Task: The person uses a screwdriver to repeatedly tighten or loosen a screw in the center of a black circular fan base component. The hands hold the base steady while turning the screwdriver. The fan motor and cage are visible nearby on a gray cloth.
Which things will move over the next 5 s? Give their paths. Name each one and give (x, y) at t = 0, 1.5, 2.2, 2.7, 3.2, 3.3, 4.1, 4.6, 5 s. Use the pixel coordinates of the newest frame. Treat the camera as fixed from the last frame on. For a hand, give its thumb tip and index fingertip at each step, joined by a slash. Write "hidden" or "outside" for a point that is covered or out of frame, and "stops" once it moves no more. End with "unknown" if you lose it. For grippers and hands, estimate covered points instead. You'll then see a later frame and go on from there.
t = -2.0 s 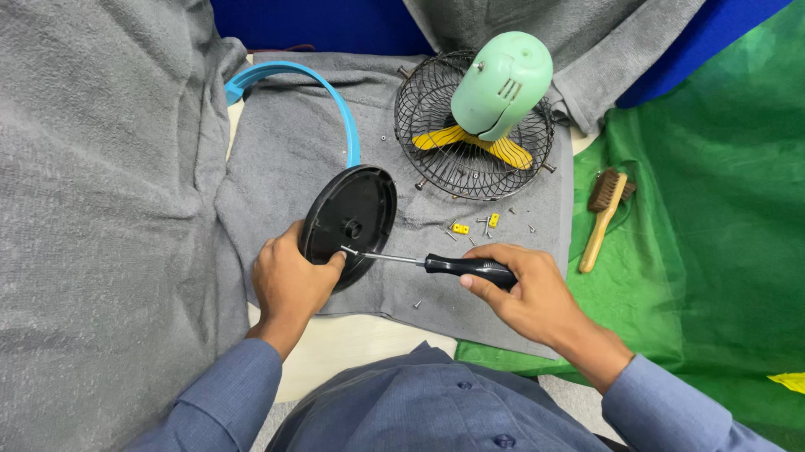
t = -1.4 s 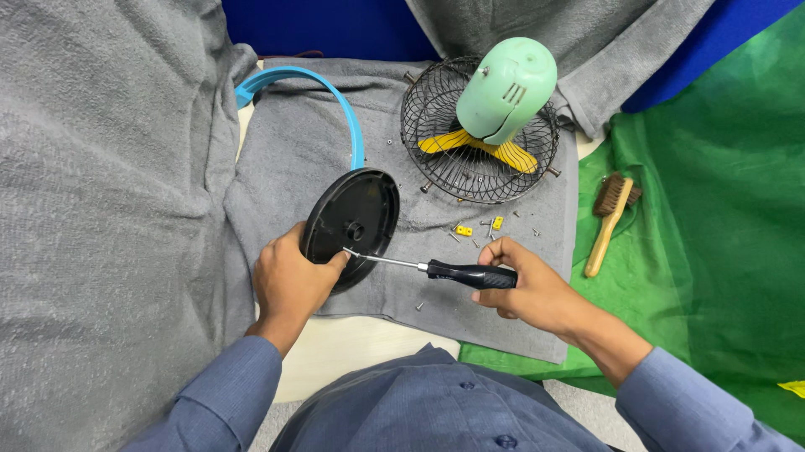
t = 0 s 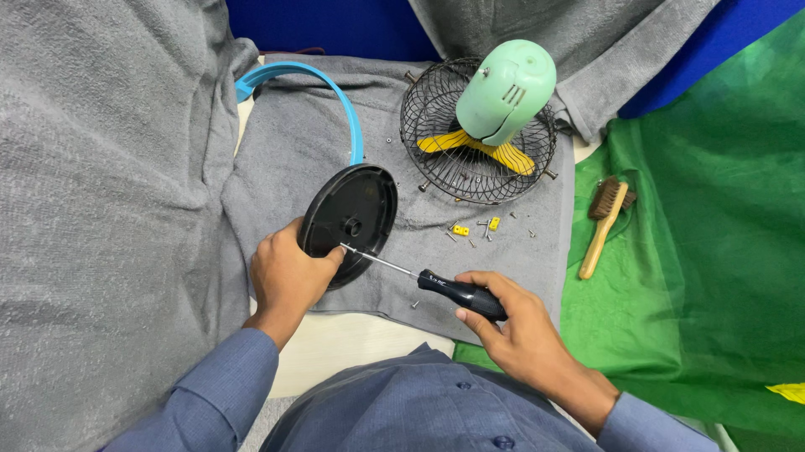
black-handled screwdriver: (436, 284) (441, 268) (443, 271) (440, 273) (437, 280) (434, 286) (440, 282) (438, 280) (450, 273)
left hand: (340, 249)/(321, 235) (339, 256)/(320, 236) (339, 257)/(320, 234) (340, 256)/(319, 233) (338, 256)/(322, 233) (338, 255)/(322, 234) (343, 251)/(320, 222) (352, 256)/(336, 177) (353, 254)/(351, 224)
right hand: (459, 312)/(462, 278) (464, 286)/(465, 270) (473, 298)/(479, 266) (469, 281)/(466, 289) (466, 309)/(469, 283) (458, 316)/(461, 290) (463, 311)/(470, 283) (461, 307)/(470, 281) (476, 295)/(479, 279)

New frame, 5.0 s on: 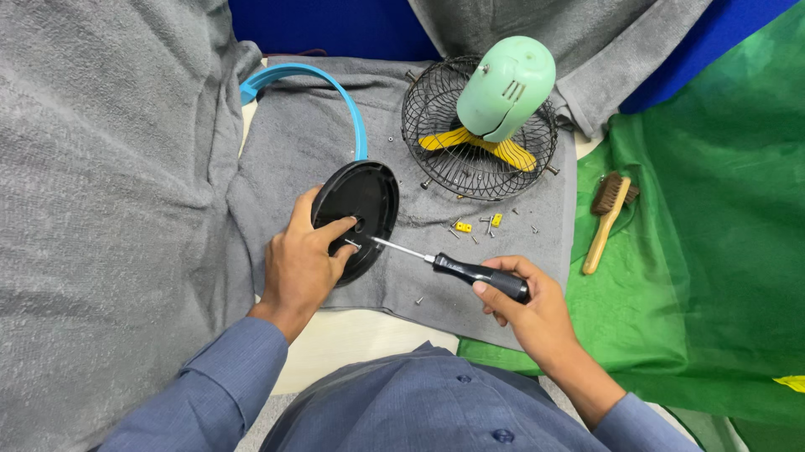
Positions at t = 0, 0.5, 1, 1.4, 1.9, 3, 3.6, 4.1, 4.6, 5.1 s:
black-handled screwdriver: (453, 267) (508, 223) (464, 240) (465, 242) (464, 272) (450, 269) (447, 272) (451, 268) (446, 270) (444, 270)
black round fan base: (357, 220) (356, 214) (366, 213) (378, 206) (377, 207) (377, 208) (377, 211) (367, 209) (362, 212) (359, 212)
small silver screw: (352, 244) (354, 237) (359, 238) hidden hidden hidden hidden (366, 233) (358, 233) (357, 231)
left hand: (356, 249)/(354, 219) (355, 244)/(353, 216) (367, 252)/(375, 180) (358, 226)/(352, 225) (352, 223)/(347, 225) (360, 242)/(366, 218) (359, 248)/(368, 218) (368, 233)/(338, 133) (362, 239)/(332, 188) (358, 236)/(332, 202)
right hand: (479, 289)/(483, 273) (511, 259)/(493, 251) (483, 265)/(468, 265) (483, 268)/(469, 267) (484, 299)/(479, 276) (469, 297)/(467, 270) (468, 299)/(466, 273) (471, 297)/(469, 269) (469, 299)/(466, 272) (466, 300)/(468, 265)

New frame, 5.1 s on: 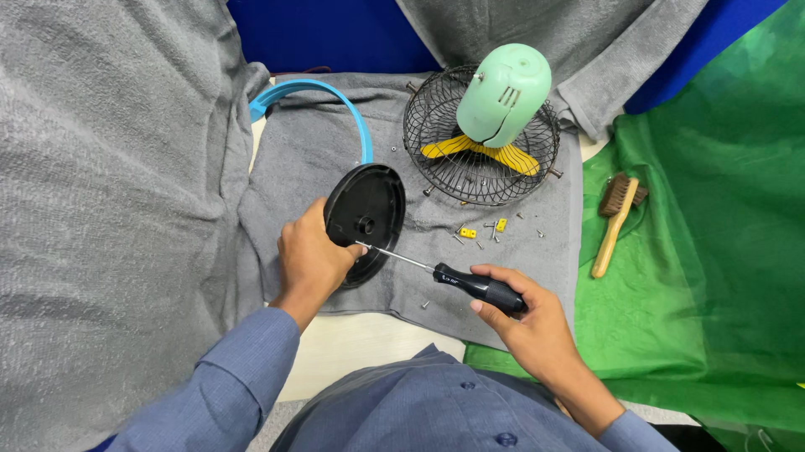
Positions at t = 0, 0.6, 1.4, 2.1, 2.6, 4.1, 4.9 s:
left hand: (365, 248)/(338, 217) (362, 248)/(349, 231) (361, 242)/(351, 227) (360, 242)/(352, 228) (361, 245)/(350, 226) (356, 251)/(341, 237) (358, 251)/(339, 235)
right hand: (473, 307)/(474, 272) (477, 307)/(477, 272) (476, 307)/(477, 274) (473, 313)/(475, 274) (469, 308)/(469, 282) (475, 305)/(488, 277) (477, 303)/(493, 274)

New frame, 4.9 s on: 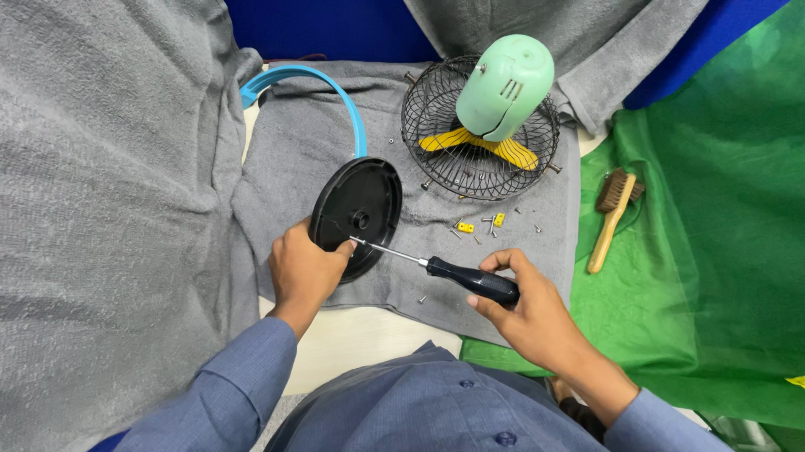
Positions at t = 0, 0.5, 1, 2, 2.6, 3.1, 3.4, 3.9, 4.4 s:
right hand: (471, 301)/(487, 272) (465, 274)/(461, 308) (465, 295)/(474, 263) (473, 289)/(485, 255) (475, 292)/(482, 281) (473, 283)/(476, 280) (472, 292)/(469, 294) (471, 289)/(473, 285) (470, 300)/(482, 283)

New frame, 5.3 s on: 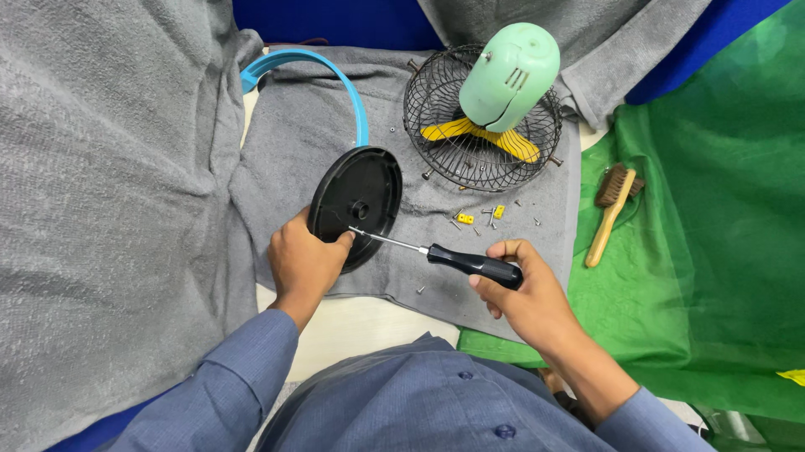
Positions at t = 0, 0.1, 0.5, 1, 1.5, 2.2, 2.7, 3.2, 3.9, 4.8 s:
right hand: (471, 279)/(485, 258) (471, 281)/(487, 259) (478, 275)/(478, 265) (480, 297)/(487, 267) (484, 286)/(481, 272) (485, 299)/(490, 267) (485, 284)/(480, 285) (476, 283)/(493, 256) (471, 288)/(494, 262) (472, 279)/(493, 249)

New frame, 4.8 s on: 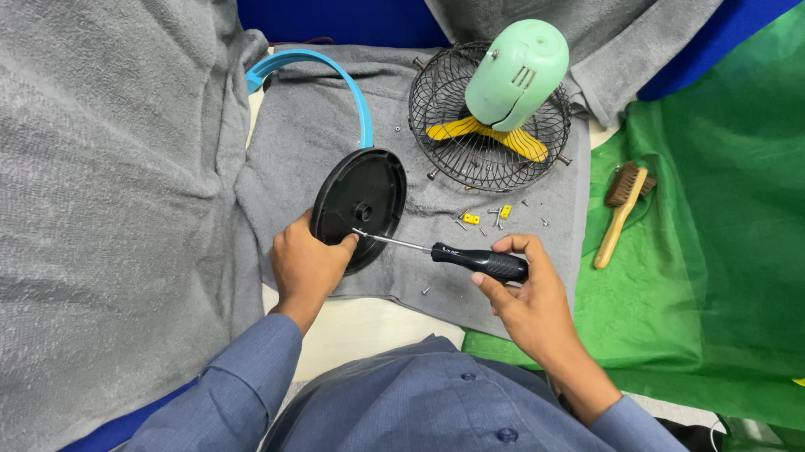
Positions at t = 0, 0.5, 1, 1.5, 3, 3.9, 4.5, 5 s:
right hand: (475, 279)/(497, 249) (475, 260)/(478, 260) (474, 281)/(485, 255) (480, 267)/(489, 295) (478, 287)/(498, 263) (476, 279)/(501, 255) (485, 271)/(491, 290) (473, 271)/(502, 257)

